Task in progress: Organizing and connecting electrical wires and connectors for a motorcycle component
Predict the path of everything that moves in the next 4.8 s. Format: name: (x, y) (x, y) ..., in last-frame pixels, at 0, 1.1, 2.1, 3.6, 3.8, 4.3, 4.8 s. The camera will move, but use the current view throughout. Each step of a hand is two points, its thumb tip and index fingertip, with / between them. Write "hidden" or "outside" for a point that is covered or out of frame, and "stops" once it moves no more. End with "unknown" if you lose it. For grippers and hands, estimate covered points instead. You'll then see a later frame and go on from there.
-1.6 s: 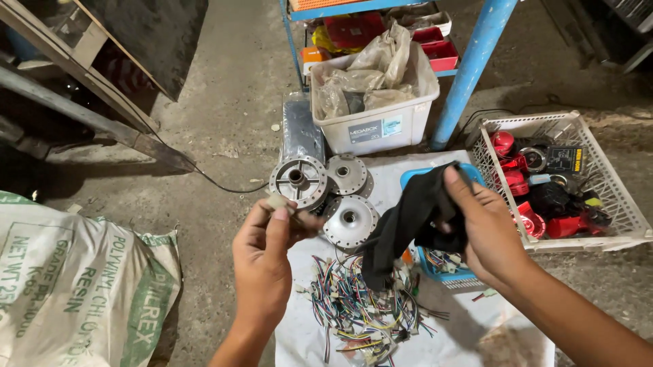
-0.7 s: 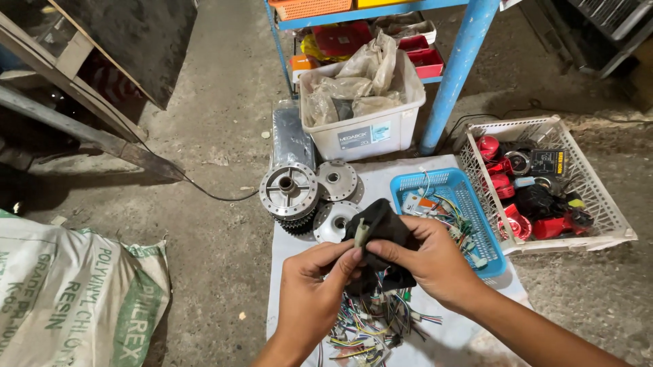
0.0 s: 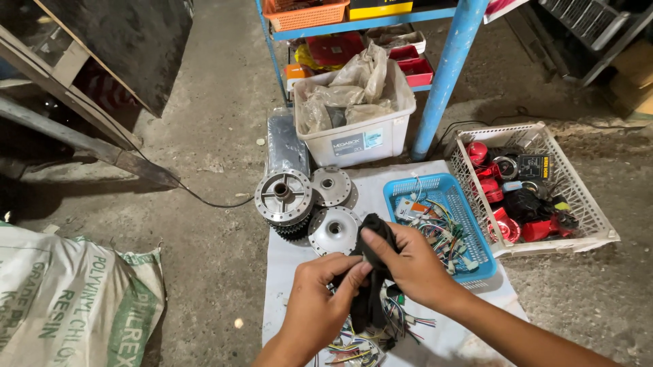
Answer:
black cloth rag: (373, 267) (364, 267) (364, 265) (378, 282) (372, 289) (373, 286) (369, 290)
small white connector with black cable: hidden hidden hidden (339, 241) (344, 242) (357, 246) (354, 245)
left hand: (365, 270)/(371, 268) (353, 271)/(363, 271) (354, 273)/(357, 264) (341, 262)/(350, 270) (348, 272)/(359, 272) (348, 281)/(354, 256) (348, 282)/(354, 267)
right hand: (368, 237)/(370, 258) (358, 249)/(361, 259) (361, 248)/(361, 263) (389, 224)/(348, 217) (356, 262)/(340, 242) (365, 260)/(355, 260) (359, 264)/(345, 258)

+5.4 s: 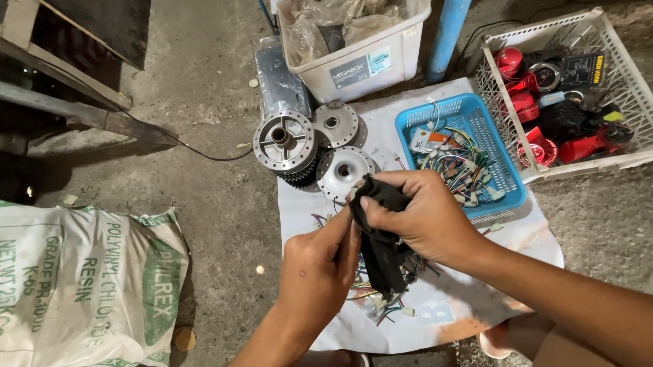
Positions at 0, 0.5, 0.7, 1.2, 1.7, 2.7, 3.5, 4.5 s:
black cloth rag: (380, 234) (383, 235) (386, 221) (387, 243) (382, 245) (382, 238) (379, 243) (381, 234)
left hand: (352, 230)/(357, 209) (355, 230)/(364, 209) (356, 220)/(368, 210) (351, 218)/(368, 217) (347, 219)/(367, 226) (354, 218)/(363, 238) (351, 220)/(364, 233) (343, 210)/(356, 238)
right hand: (364, 209)/(351, 204) (372, 196)/(368, 214) (401, 153)/(379, 187) (367, 206)/(354, 208) (364, 214)/(343, 202) (373, 196)/(368, 211) (365, 207)/(351, 204) (369, 210)/(358, 182)

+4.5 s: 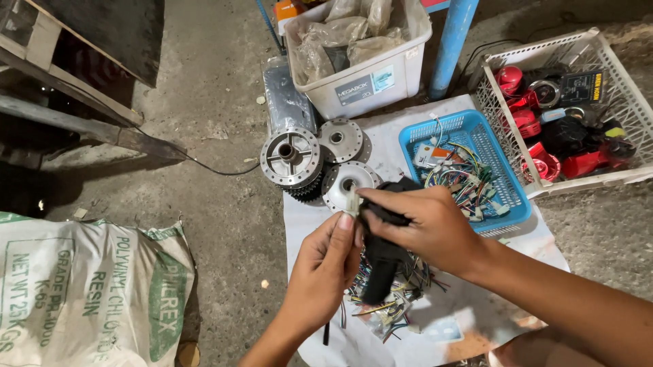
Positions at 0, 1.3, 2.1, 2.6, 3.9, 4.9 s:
black cloth rag: (384, 245) (388, 244) (389, 246) (411, 219) (475, 297) (395, 284)
small white connector with black cable: (352, 204) (346, 227) (350, 219) (382, 201) hidden hidden
left hand: (346, 221)/(359, 249) (323, 239)/(344, 215) (337, 225)/(347, 214) (370, 225)/(382, 213) (435, 188)/(411, 180) (359, 254)/(348, 258)
right hand: (372, 221)/(361, 194) (374, 248)/(358, 225) (373, 229)/(364, 209) (398, 182)/(403, 185) (487, 346)/(457, 280) (402, 306)/(411, 307)

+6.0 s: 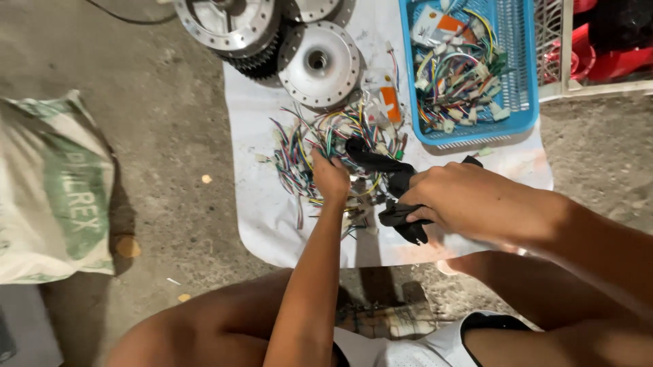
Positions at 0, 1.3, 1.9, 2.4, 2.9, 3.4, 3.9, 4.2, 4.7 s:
black cloth rag: (396, 189) (559, 213) (509, 227) (532, 189) (595, 183) (569, 275) (639, 252) outside (592, 248)
bunch of colored wires with white connectors: (329, 158) (543, 86) (451, 114) (462, 76) (336, 2) (459, 141) (334, 157) (382, 152) (434, 148)
right hand: (413, 224)/(418, 223) (588, 102)/(550, 101) (473, 191)/(471, 162) (514, 82)/(515, 133) outside/(621, 45) (559, 217)/(570, 243) outside outside (614, 192)/(631, 122)

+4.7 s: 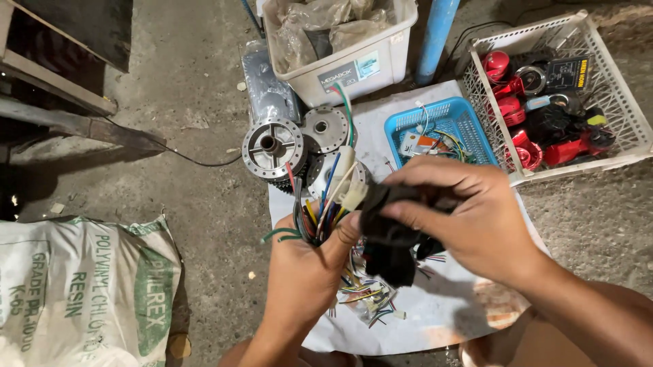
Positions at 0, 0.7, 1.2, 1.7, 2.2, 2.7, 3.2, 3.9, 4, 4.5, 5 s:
black cloth rag: (393, 234) (393, 236) (408, 217) (394, 236) (390, 241) (385, 254) (383, 264) (388, 256) (385, 233) (390, 249) (384, 250)
bunch of colored wires with white connectors: (332, 202) (330, 202) (332, 205) (337, 205) (338, 206) (332, 203) (318, 206) (202, 202) (258, 204) (325, 208) (321, 208)
left hand: (363, 217)/(359, 235) (348, 232)/(362, 216) (362, 221)/(369, 212) (358, 226)/(371, 215) (361, 224)/(365, 222) (365, 209)/(359, 219) (353, 210)/(355, 204) (214, 191)/(206, 171) (287, 193)/(304, 198) (352, 225)/(354, 208) (344, 227)/(355, 220)
right hand: (396, 213)/(388, 189) (399, 217)/(390, 205) (426, 174)/(412, 163) (392, 208)/(382, 196) (385, 222)/(389, 228) (389, 233)/(379, 237) (382, 256)/(380, 254) (390, 244)/(381, 245) (409, 215)/(382, 194) (387, 230)/(372, 226) (389, 247)/(372, 236)

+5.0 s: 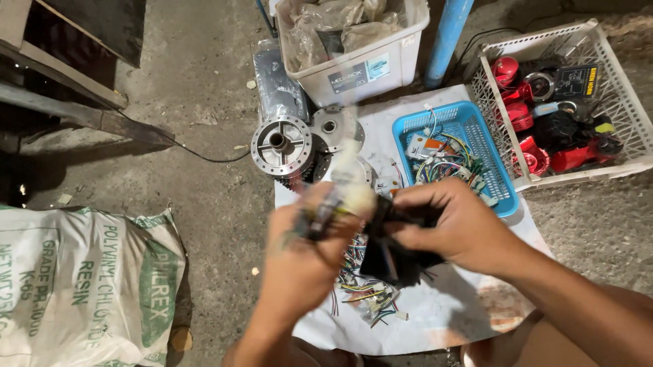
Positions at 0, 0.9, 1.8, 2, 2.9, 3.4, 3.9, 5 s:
black cloth rag: (396, 245) (408, 251) (420, 232) (414, 200) (417, 212) (422, 209) (441, 198) (489, 189)
bunch of colored wires with white connectors: (337, 199) (263, 179) (269, 184) (329, 194) (363, 198) (370, 202) (351, 188) (389, 151)
left hand: (359, 218)/(370, 212) (297, 164)/(293, 169) (298, 182)/(305, 181) (353, 202)/(365, 194) (398, 223)/(393, 208) (396, 228)/(395, 217) (382, 193)/(381, 207) (404, 149)/(405, 171)
right hand: (401, 242)/(384, 231) (398, 247)/(382, 235) (406, 199)/(399, 201) (414, 192)/(406, 185) (421, 177)/(429, 194) (411, 185)/(404, 175) (463, 149)/(457, 156) (499, 159)/(492, 141)

